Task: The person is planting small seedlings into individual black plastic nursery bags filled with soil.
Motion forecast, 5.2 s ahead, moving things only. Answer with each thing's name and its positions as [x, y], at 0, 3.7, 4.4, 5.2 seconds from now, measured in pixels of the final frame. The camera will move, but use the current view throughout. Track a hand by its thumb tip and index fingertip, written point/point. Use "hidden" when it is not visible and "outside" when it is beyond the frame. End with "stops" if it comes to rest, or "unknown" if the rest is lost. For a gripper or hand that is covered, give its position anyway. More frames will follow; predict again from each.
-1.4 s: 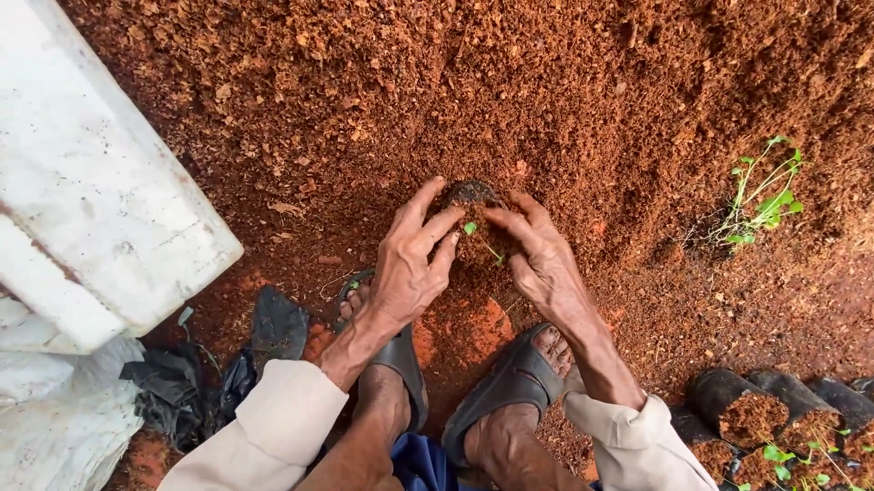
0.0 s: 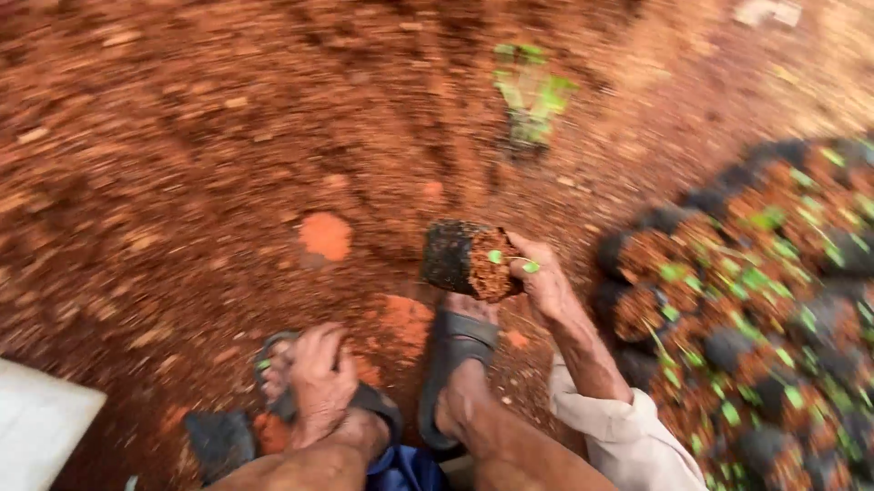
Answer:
black nursery bag with soil and seedling: [471, 259] outside hidden hidden
black plastic nursery bag: [220, 442] [220, 442] [220, 442] [240, 423]
left hand: [341, 354]/[345, 331] outside outside outside
right hand: [515, 272]/[489, 238] outside outside unknown

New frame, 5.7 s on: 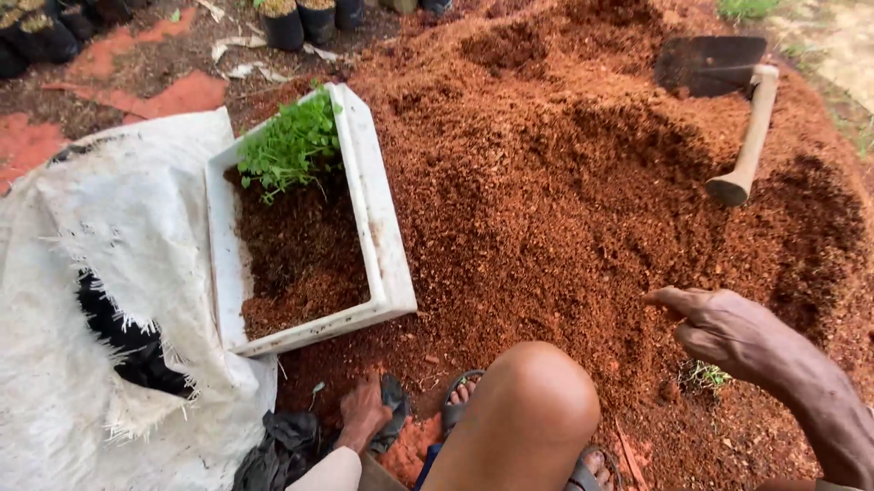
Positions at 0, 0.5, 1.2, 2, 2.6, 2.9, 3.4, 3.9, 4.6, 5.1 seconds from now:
black plastic nursery bag: [391, 409] [433, 346] [697, 250] [730, 258] [725, 257] [730, 256] [727, 251] [729, 249] [724, 260] [711, 265]
left hand: [378, 410]/[371, 362] [423, 350]/[426, 353] [715, 218]/[693, 212] [706, 267]/[690, 266] [719, 241]/[712, 227] [712, 237]/[711, 238] [719, 232]/[717, 235] [709, 242]/[705, 242] [719, 236]/[710, 245] [711, 239]/[700, 239]
right hand: [683, 322]/[648, 301] [669, 318]/[637, 300] [700, 266]/[687, 256] [771, 241]/[755, 235] [738, 245]/[730, 238] [741, 240]/[737, 232] [749, 239]/[745, 227] [750, 242]/[746, 227] [746, 242]/[740, 230] [744, 242]/[736, 232]

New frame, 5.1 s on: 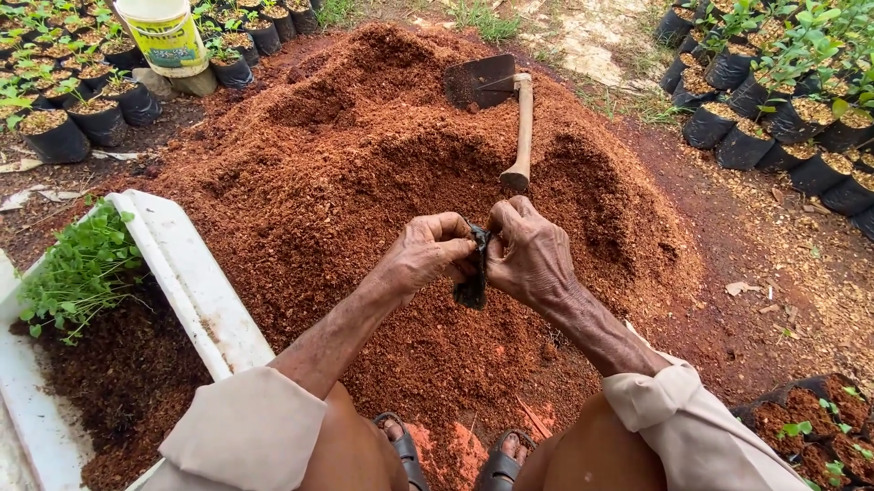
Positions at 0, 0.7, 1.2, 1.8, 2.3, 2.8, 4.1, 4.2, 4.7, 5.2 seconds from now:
black plastic nursery bag: [472, 267] [478, 273] [479, 274] [479, 278] [477, 276] [486, 256] [464, 277] [466, 276] [478, 256] [480, 247]
left hand: [479, 244]/[476, 246] [467, 244]/[470, 246] [468, 252]/[473, 253] [477, 254]/[475, 254] [483, 251]/[482, 255] [453, 249]/[455, 253] [448, 276]/[462, 260] [449, 277]/[463, 262] [460, 266]/[489, 238] [441, 242]/[476, 220]
right hand: [505, 237]/[495, 232] [487, 251]/[480, 244] [493, 249]/[481, 244] [499, 244]/[494, 249] [497, 246]/[489, 252] [525, 234]/[514, 237] [527, 236]/[501, 223] [516, 257]/[478, 249] [500, 311]/[473, 278] [515, 297]/[495, 276]

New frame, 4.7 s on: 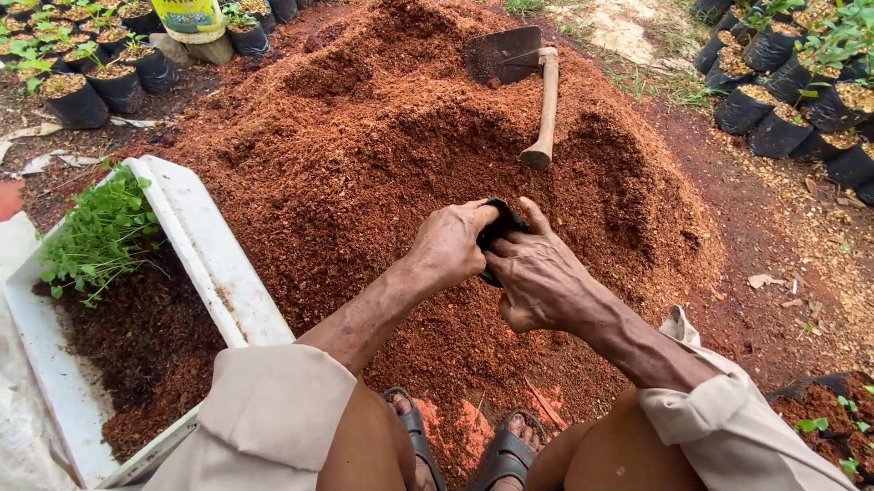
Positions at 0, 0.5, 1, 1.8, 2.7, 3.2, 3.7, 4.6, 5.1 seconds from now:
black plastic nursery bag: [497, 239] [500, 229] [431, 223] [457, 322] [450, 309] [450, 314] [451, 303] [455, 301] [444, 307]
left hand: [477, 248]/[509, 220] [460, 223]/[497, 201] [409, 204]/[429, 208] [432, 331]/[442, 325] [433, 330]/[440, 321] [437, 331]/[440, 315] [447, 312]/[447, 308] [438, 312]/[443, 301] [431, 320]/[433, 308]
right hand: [517, 296]/[491, 261] [534, 282]/[514, 260] [529, 317]/[513, 321] [462, 239]/[458, 254] [455, 282]/[442, 272] [455, 282]/[440, 271] [469, 316]/[445, 317] [482, 274]/[473, 268] [455, 298]/[436, 282]

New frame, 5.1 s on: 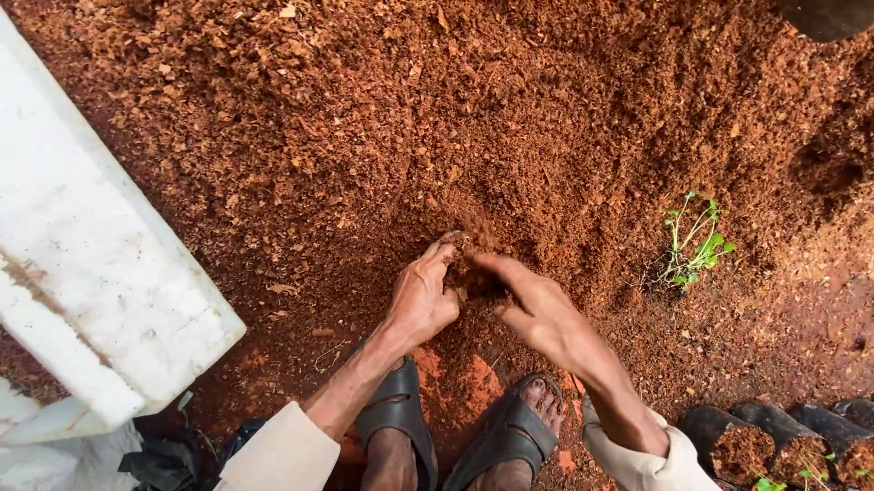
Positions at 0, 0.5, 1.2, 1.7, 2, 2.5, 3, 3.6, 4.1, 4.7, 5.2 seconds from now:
small green seedling: hidden hidden hidden hidden hidden hidden hidden [708, 236] [776, 238] [739, 246] [487, 223]
left hand: [446, 293]/[456, 266] [442, 288]/[459, 260] [445, 274]/[461, 247] [435, 298]/[448, 281] [443, 285]/[447, 239] [446, 264]/[453, 236] [435, 270]/[449, 244] [447, 270]/[461, 234] [441, 265]/[452, 229] [444, 259]/[456, 229] [459, 269]/[461, 225]
right hand: [493, 319]/[470, 255] [630, 154]/[659, 114] [547, 258]/[554, 211] [487, 336]/[456, 279] [528, 291]/[505, 248] [501, 289]/[482, 251] [507, 326]/[488, 296] [683, 266]/[680, 238] [748, 267]/[749, 233] [699, 305]/[694, 269] [537, 297]/[513, 250]

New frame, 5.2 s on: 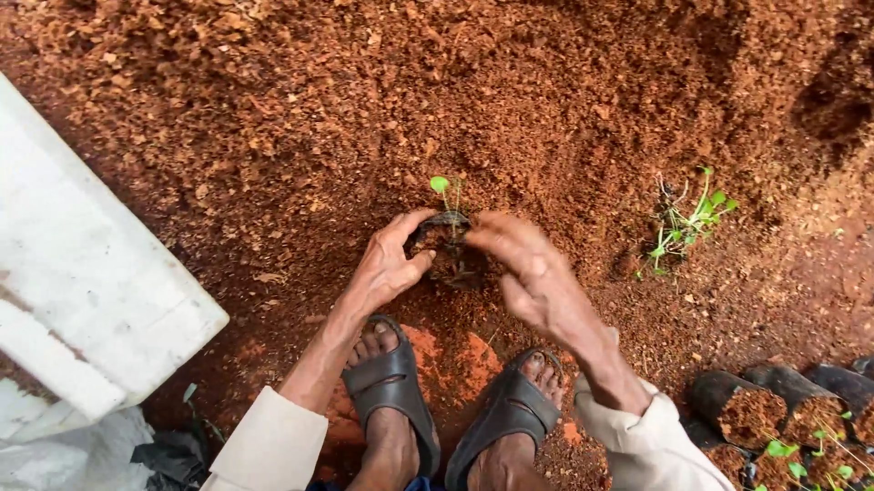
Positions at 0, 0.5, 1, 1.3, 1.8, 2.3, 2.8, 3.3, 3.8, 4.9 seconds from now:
small green seedling: [449, 207] [448, 201] [471, 239] [485, 210] [479, 227] [460, 290] [470, 274] [433, 260] [422, 256] [477, 280]
left hand: [432, 257]/[432, 213] [452, 244]/[427, 205] [444, 234]/[428, 201] [434, 251]/[424, 205] [421, 264]/[406, 243] [409, 246]/[438, 219] [439, 265]/[454, 234] [441, 253]/[447, 252] [435, 260]/[441, 248] [418, 251]/[417, 218]
right hand: [506, 278]/[477, 233] [495, 226]/[485, 198] [498, 287]/[488, 256] [478, 301]/[473, 233] [468, 316]/[442, 266] [489, 282]/[492, 223] [508, 282]/[503, 261] [526, 283]/[522, 257] [489, 290]/[472, 242] [479, 168]/[511, 152]

